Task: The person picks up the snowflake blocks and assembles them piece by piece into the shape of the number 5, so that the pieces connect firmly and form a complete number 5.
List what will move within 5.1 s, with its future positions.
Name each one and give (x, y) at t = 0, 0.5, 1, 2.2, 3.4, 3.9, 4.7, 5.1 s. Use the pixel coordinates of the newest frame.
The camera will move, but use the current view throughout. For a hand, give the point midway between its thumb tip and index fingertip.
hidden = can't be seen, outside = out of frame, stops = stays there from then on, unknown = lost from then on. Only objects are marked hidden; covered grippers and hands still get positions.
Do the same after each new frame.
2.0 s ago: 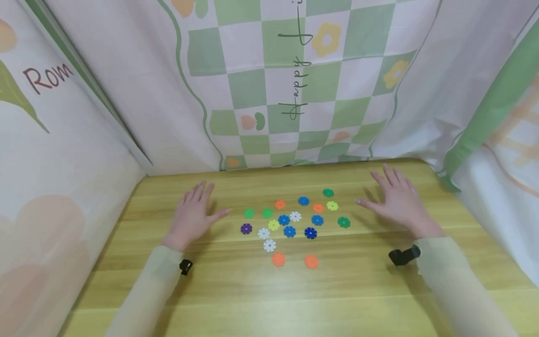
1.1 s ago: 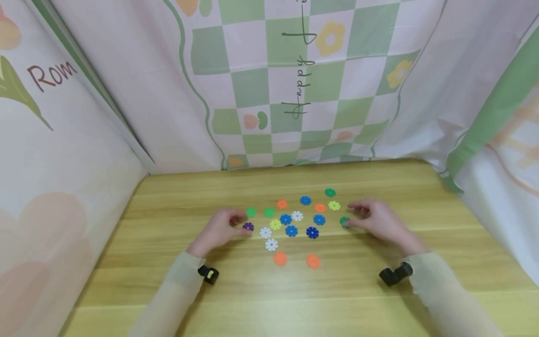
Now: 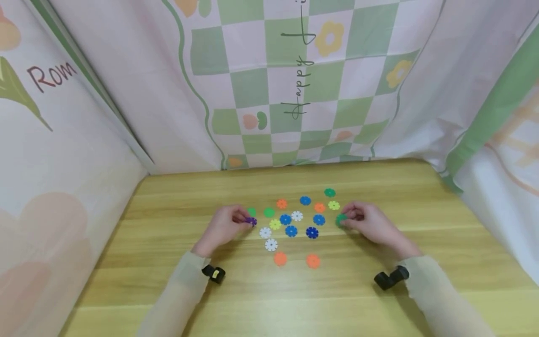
purple snowflake block: (252, 222) (266, 217) (279, 219) (289, 223) (297, 221) (303, 220) stops
dark green snowflake block: (341, 220) (325, 217) (310, 217) (300, 222) (309, 221) (315, 221) stops
light green snowflake block: (252, 213) (252, 213) (252, 213) (252, 213) (252, 213) (252, 213) (258, 215) (275, 219)
left hand: (263, 223) (277, 220) (290, 223) (301, 225) (283, 217) (265, 211) (269, 214) (283, 219)
right hand: (352, 218) (339, 214) (323, 215) (315, 219) (316, 222) (322, 220) stops

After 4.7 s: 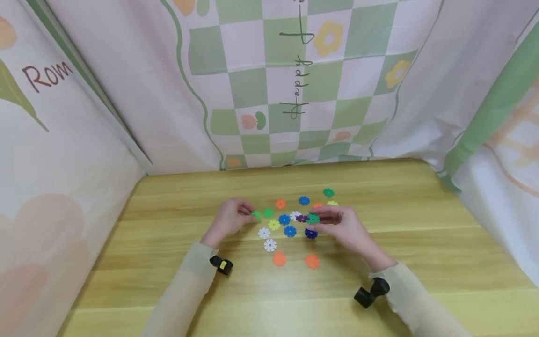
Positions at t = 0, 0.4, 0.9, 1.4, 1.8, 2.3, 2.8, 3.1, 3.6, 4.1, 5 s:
light green snowflake block: (257, 215) (274, 219) (284, 224) (287, 227) (288, 228) (289, 231) (291, 229) (297, 222) stops
left hand: (268, 214) (282, 219) (293, 222) (296, 225) (296, 225) (297, 227) (298, 224) (282, 214) (277, 228) (277, 234) (277, 229)
right hand: (321, 220) (320, 220) (316, 224) (317, 223) (316, 224) (311, 230) (313, 228) (321, 222) stops

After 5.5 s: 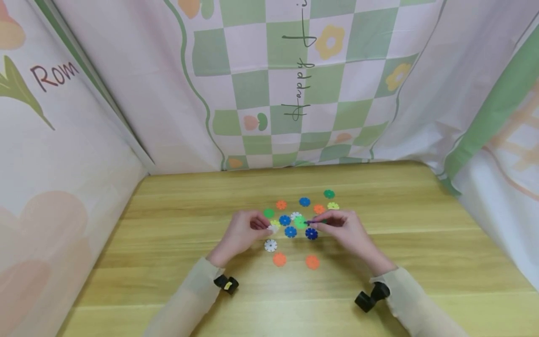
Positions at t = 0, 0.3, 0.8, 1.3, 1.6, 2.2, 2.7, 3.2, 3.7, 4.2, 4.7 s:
purple snowflake block: (309, 222) (308, 223) (305, 227) (303, 230) (304, 230) (307, 233) (307, 237) (309, 233) (316, 228) (315, 230) (312, 234)
dark green snowflake block: hidden hidden hidden hidden (313, 229) (316, 233) (316, 236) (318, 233) (327, 228) (325, 229) (322, 232)
light green snowflake block: (301, 223) (299, 224) (296, 228) (293, 232) (294, 231) (296, 234) (296, 237) (298, 234) (306, 228) (304, 230) (302, 234)
white snowflake block: (272, 228) (277, 228) (281, 230) (283, 231) (284, 231) (286, 234) (287, 236) (288, 233) (295, 227) (293, 229) (291, 234)
left hand: (283, 229) (286, 230) (289, 231) (291, 232) (293, 233) (295, 235) (297, 238) (298, 233) (280, 214) stops
right hand: (324, 224) (324, 225) (320, 229) (317, 233) (314, 228) (308, 234) (306, 238) (309, 236) (318, 230) (316, 232) (314, 235)

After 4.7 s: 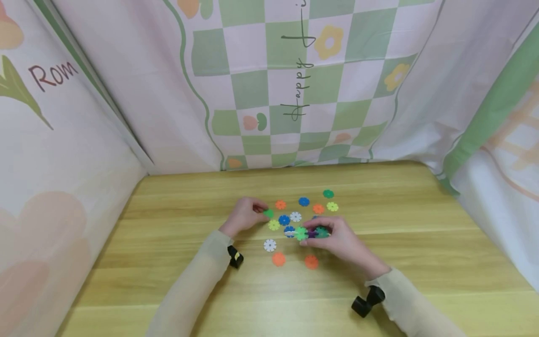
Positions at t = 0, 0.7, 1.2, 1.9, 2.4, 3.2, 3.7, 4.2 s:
light green snowflake block: (269, 213) (268, 218) (274, 221) (281, 228) (283, 231) stops
left hand: (281, 215) (281, 220) (285, 223) (291, 226) (293, 228) (291, 231) (291, 227) (294, 227)

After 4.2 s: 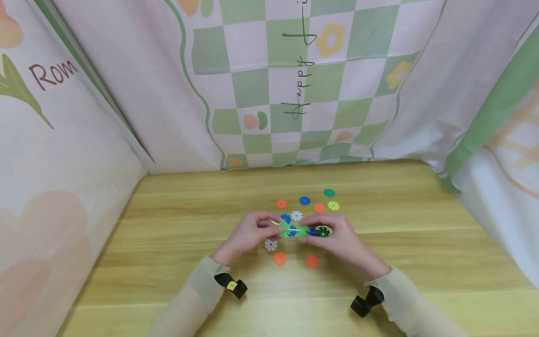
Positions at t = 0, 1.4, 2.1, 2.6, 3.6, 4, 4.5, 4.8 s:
purple snowflake block: (313, 231) hidden hidden hidden (312, 253) (313, 254) (303, 258) (304, 259)
dark green snowflake block: (323, 231) hidden (330, 244) (328, 246) (317, 262) (318, 264) (305, 268) (306, 269)
light green snowflake block: (302, 231) (317, 227) (317, 226) (313, 230) (307, 241) (308, 243) (302, 246) (302, 247)
white snowflake block: (294, 229) (308, 224) (308, 222) (307, 223) (304, 231) (304, 231) (300, 234) (302, 236)
light green snowflake block: (286, 230) (298, 219) (298, 218) (297, 218) (299, 221) (299, 223) stops
yellow snowflake block: hidden (275, 224) (277, 221) (286, 223) (290, 224) stops
right hand: (311, 232) (320, 227) (319, 222) (316, 221) stops

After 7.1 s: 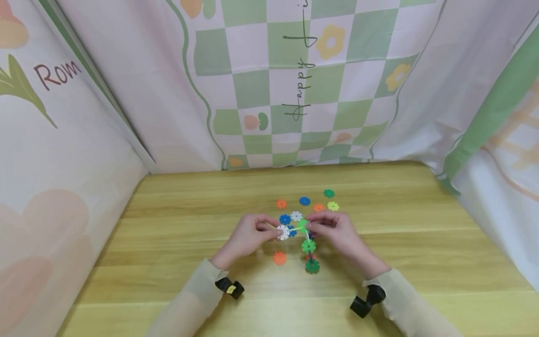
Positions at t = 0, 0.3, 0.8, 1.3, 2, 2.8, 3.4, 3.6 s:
right hand: (318, 223) (317, 223) (318, 223) (318, 223) (318, 223) (310, 228) (309, 233) (309, 233)

